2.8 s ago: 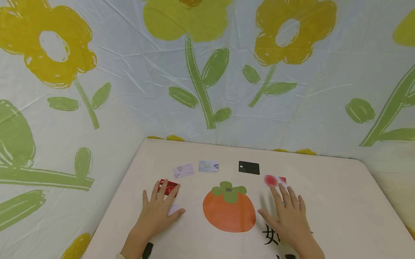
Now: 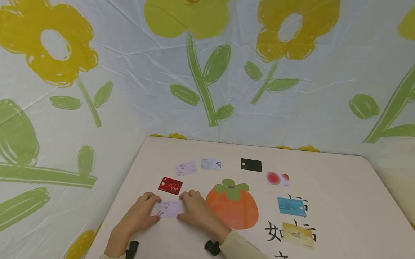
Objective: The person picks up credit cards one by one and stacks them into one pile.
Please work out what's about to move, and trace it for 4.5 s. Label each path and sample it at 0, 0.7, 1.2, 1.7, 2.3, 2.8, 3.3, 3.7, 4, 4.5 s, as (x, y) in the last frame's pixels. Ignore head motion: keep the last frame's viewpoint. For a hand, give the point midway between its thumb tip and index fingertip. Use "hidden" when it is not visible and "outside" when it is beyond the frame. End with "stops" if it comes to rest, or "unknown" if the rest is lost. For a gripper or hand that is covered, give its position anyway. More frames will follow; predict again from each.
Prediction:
lilac floral card: (169, 209) (169, 209) (169, 210) (169, 210) (171, 208) (180, 205) (194, 201) (209, 199) (220, 196) (230, 194)
left hand: (167, 210) (167, 210) (167, 210) (166, 209) (168, 206) (177, 203) (192, 199) (207, 197) (218, 194) (228, 190)
right hand: (185, 208) (186, 210) (186, 210) (186, 206) (189, 203) (197, 200) (212, 197) (227, 195) (238, 193) (248, 191)

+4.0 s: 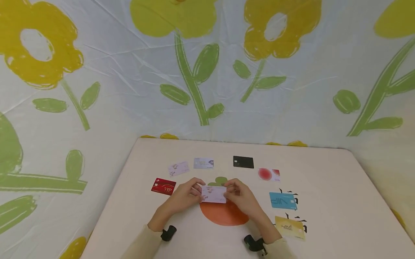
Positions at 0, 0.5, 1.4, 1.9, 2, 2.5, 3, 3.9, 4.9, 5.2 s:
lilac floral card: (213, 194) (223, 191) stops
left hand: (211, 192) (221, 188) (224, 189) (223, 187) (224, 187) (221, 187) (202, 183) (166, 181) (164, 184) (164, 184)
right hand: (231, 190) (241, 188) (243, 188) (243, 187) (243, 186) (242, 185) (230, 183) (201, 179) (180, 184) (179, 186)

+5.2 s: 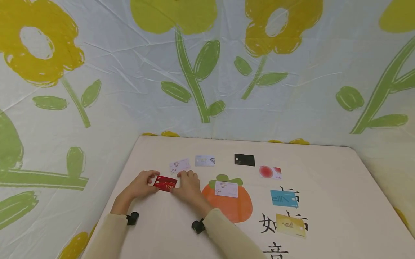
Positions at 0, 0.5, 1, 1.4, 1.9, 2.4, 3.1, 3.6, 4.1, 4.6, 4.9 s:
red VIP card: (165, 183) (165, 184) (165, 183) (165, 183) (166, 183) (167, 181) (176, 179) (192, 182) (210, 183) (221, 185) (224, 186)
left hand: (165, 182) (165, 182) (166, 182) (165, 182) (165, 180) (165, 179) (174, 177) (190, 179) (208, 180) (219, 182) (221, 182)
right hand: (180, 184) (180, 185) (181, 186) (181, 184) (182, 181) (183, 178) (193, 175) (210, 177) (229, 180) (240, 182) (243, 183)

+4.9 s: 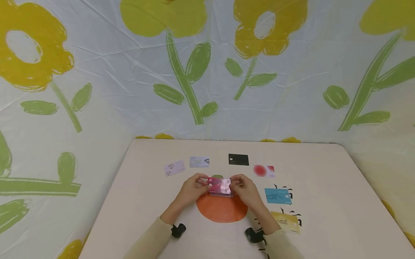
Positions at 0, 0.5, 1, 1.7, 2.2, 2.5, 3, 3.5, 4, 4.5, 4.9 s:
left hand: (216, 182) (219, 186) (220, 186) (219, 186) (218, 186) (208, 182) (183, 175) (171, 170) stops
right hand: (238, 183) (239, 184) (240, 185) (240, 185) (239, 184) (232, 179) (211, 169) (196, 162) (189, 161) (189, 164) (190, 164)

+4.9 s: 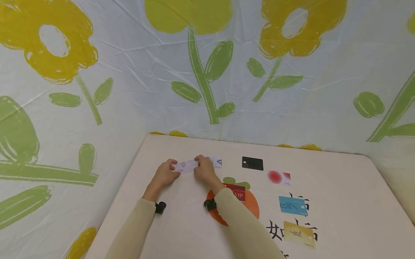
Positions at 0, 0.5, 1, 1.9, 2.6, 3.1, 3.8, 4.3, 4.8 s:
lilac floral card: (187, 166) (187, 166) (187, 166) (210, 172) (229, 183) (233, 187) (234, 190) stops
left hand: (185, 168) (184, 168) (185, 166) (206, 172) (224, 182) (230, 187) (232, 189) stops
right hand: (203, 164) (202, 164) (205, 164) (229, 171) (247, 182) (253, 188) (253, 191) stops

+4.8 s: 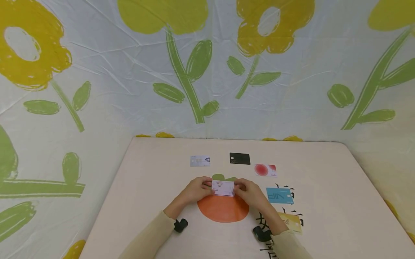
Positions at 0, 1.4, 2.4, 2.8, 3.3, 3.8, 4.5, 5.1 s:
pale blue card with diamond picture: (200, 161) (200, 161) (200, 159) (200, 160) (200, 160) (199, 159) (208, 163) (218, 174)
left hand: (221, 186) (199, 159) (197, 160) (198, 159) (198, 160) (198, 158) (205, 163) (214, 173)
right hand: (241, 187) (219, 158) (214, 159) (215, 159) (215, 159) (216, 157) (225, 158) (236, 169)

